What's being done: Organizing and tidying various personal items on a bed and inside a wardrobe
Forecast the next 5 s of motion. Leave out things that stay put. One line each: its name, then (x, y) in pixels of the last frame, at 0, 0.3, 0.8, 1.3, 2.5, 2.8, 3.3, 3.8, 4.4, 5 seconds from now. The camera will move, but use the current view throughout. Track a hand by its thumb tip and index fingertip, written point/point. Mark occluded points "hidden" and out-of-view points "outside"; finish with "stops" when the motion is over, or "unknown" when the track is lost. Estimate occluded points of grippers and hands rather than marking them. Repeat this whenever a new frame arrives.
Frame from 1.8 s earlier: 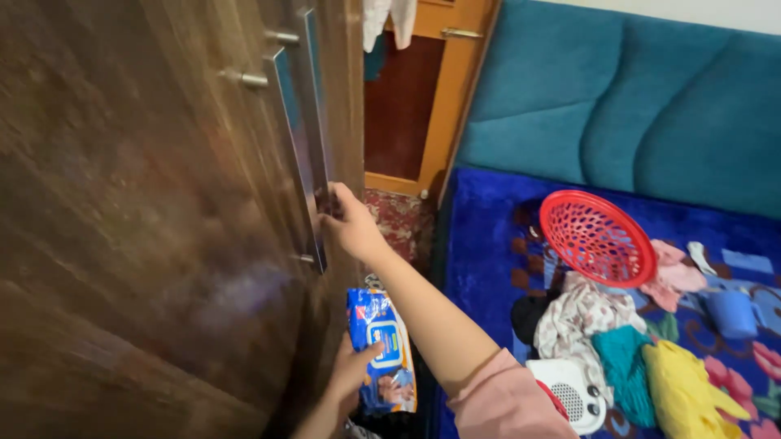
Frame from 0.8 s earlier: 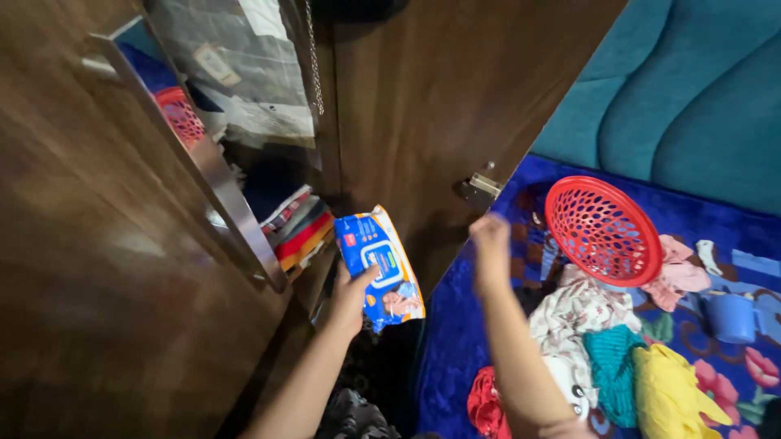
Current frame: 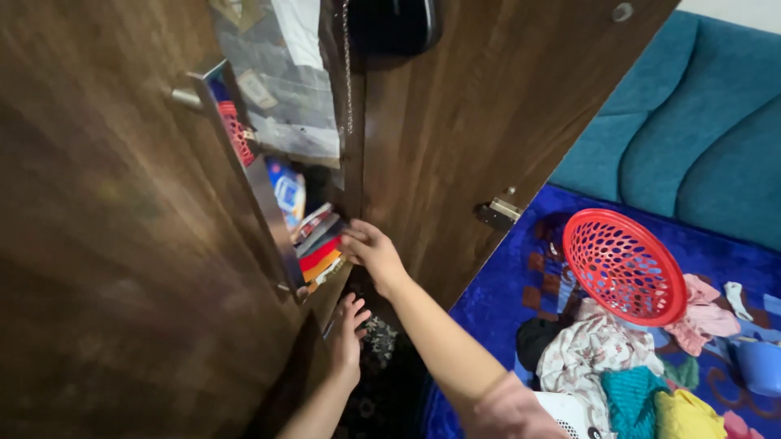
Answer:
brown wooden wardrobe door: (464, 134) (464, 134) (446, 145) (389, 197) hidden hidden hidden hidden hidden hidden
white floral garment: (588, 360) (588, 360) (588, 360) (588, 360) (588, 360) (598, 362) (612, 359) (649, 325) (655, 367) (655, 389)
left hand: (347, 305)/(354, 294) (377, 292)/(378, 278) (470, 330)/(471, 308) (507, 315)/(507, 294) (550, 287)/(556, 279) (535, 274)/(538, 271) (558, 288)/(565, 286) (579, 347)/(611, 361) (713, 388)/(759, 413) (727, 323)/(733, 332)
right hand: (345, 237)/(349, 223) (492, 225)/(521, 208) (479, 237)/(480, 224) (530, 311)/(531, 299) (549, 367)/(564, 369) (541, 366)/(549, 365) (557, 362)/(556, 362) (621, 360)/(619, 355) outside outside

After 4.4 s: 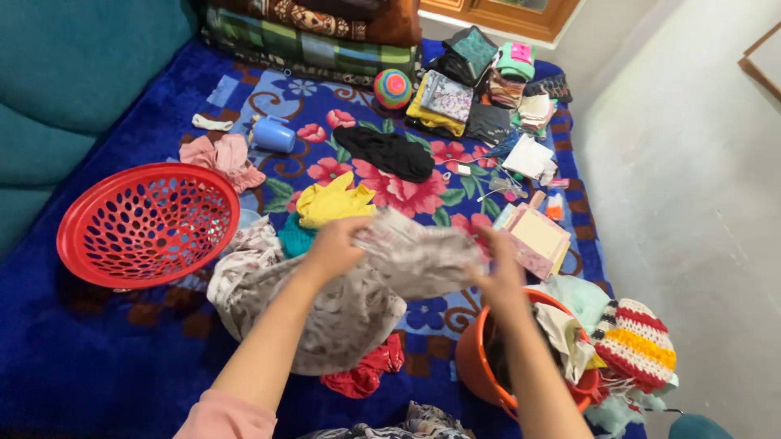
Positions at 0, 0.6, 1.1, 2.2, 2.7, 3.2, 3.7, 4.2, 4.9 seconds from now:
white floral garment: (342, 293) (357, 291) (371, 282) (361, 310) (338, 321) (392, 319) (394, 307) (393, 322) (388, 339)
left hand: (358, 248)/(376, 221) (289, 213)/(299, 210) (235, 255)/(232, 241) (327, 241)/(320, 244) (423, 351)/(414, 335) (353, 328)/(351, 316) (376, 287)/(369, 287) (394, 343)/(394, 325) (421, 309)/(391, 269)
right hand: (464, 266)/(479, 223) (471, 312)/(477, 292) (500, 271)/(506, 246) (431, 314)/(433, 302) (411, 296)/(416, 284) (519, 259)/(539, 249) (412, 284)/(447, 265) (446, 291)/(451, 263) (421, 277)/(414, 256)

